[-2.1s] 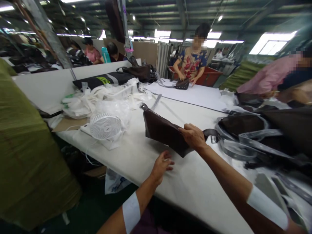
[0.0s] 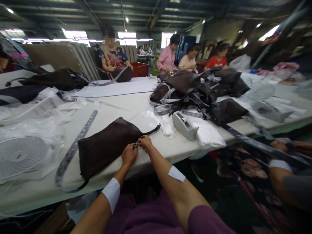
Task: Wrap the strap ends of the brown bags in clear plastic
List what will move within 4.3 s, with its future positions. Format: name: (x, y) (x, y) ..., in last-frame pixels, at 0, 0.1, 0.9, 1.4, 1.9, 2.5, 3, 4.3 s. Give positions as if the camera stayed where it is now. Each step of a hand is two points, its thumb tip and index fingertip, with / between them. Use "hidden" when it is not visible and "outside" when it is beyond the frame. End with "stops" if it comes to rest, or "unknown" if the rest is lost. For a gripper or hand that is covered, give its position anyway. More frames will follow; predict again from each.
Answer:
small clear plastic sleeve: hidden hidden hidden hidden (155, 133) (149, 163) (151, 159) (153, 174)
left hand: (137, 148)/(137, 143) (139, 150)/(140, 145) (130, 148)/(130, 143) (134, 147)/(133, 141) (135, 143)/(135, 143) (139, 155)/(140, 149) (135, 152)/(137, 152) (147, 158)/(143, 161)
right hand: (139, 140)/(140, 138) (139, 141)/(139, 139) (161, 119)/(160, 117) (154, 125)/(155, 125) (154, 134)/(157, 134) (146, 159)/(150, 159) (150, 161)/(153, 163) (150, 171)/(153, 172)

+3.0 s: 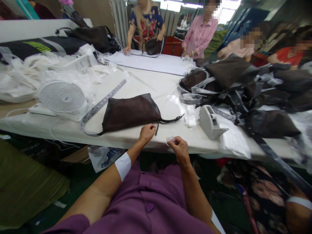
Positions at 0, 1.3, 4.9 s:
small clear plastic sleeve: (170, 140) (167, 153) hidden
left hand: (156, 129)/(157, 129) (166, 138)/(161, 139) (190, 94)/(193, 93)
right hand: (169, 142)/(172, 145) (165, 150)/(167, 152) unknown

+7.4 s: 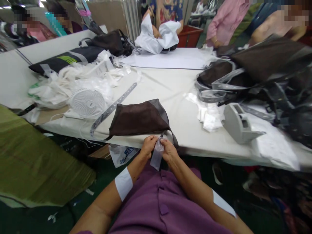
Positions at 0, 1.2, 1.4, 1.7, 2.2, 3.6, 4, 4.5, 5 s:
long clear plastic sleeve: (157, 155) (168, 138) (168, 136) (165, 134) (160, 132) (160, 135) (157, 133) (159, 134) (160, 131)
left hand: (160, 137)/(159, 141) (168, 136)/(166, 137) (168, 137)/(166, 138) (166, 137)/(163, 137) (162, 134)/(161, 135) (160, 136)/(160, 137) (160, 135)/(158, 135) (162, 132)/(159, 133) (162, 132)/(159, 133)
right hand: (160, 140)/(162, 140) (172, 134)/(170, 135) (173, 133)/(172, 132) (171, 134)/(168, 132) (164, 134)/(164, 135) (168, 127)/(167, 128) (163, 132)/(158, 129) (162, 130)/(160, 130) (169, 122)/(167, 123)

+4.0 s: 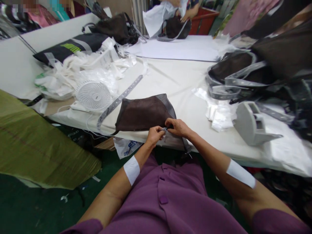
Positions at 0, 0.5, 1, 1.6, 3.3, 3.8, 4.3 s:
brown bag with long strap: (145, 114) (146, 113) (146, 113) (148, 114) (146, 120) stops
long clear plastic sleeve: (163, 131) (165, 131) (166, 129) (166, 137) (161, 149) (166, 149) (165, 144)
left hand: (166, 132)/(164, 132) (169, 130)/(166, 131) (168, 130)/(165, 131) (169, 135)/(167, 137) (166, 143)/(165, 142) (168, 139)/(166, 138) (166, 136)/(166, 136)
right hand: (169, 130)/(165, 127) (169, 128)/(166, 128) (176, 120)/(174, 121) (174, 126)/(175, 121) (165, 141)/(167, 141) (167, 139)/(168, 140) unknown

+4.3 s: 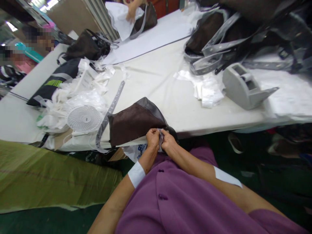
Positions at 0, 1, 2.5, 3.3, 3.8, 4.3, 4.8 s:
long clear plastic sleeve: (161, 139) (161, 135) (160, 142) (164, 133) (162, 132) (161, 139) (163, 136)

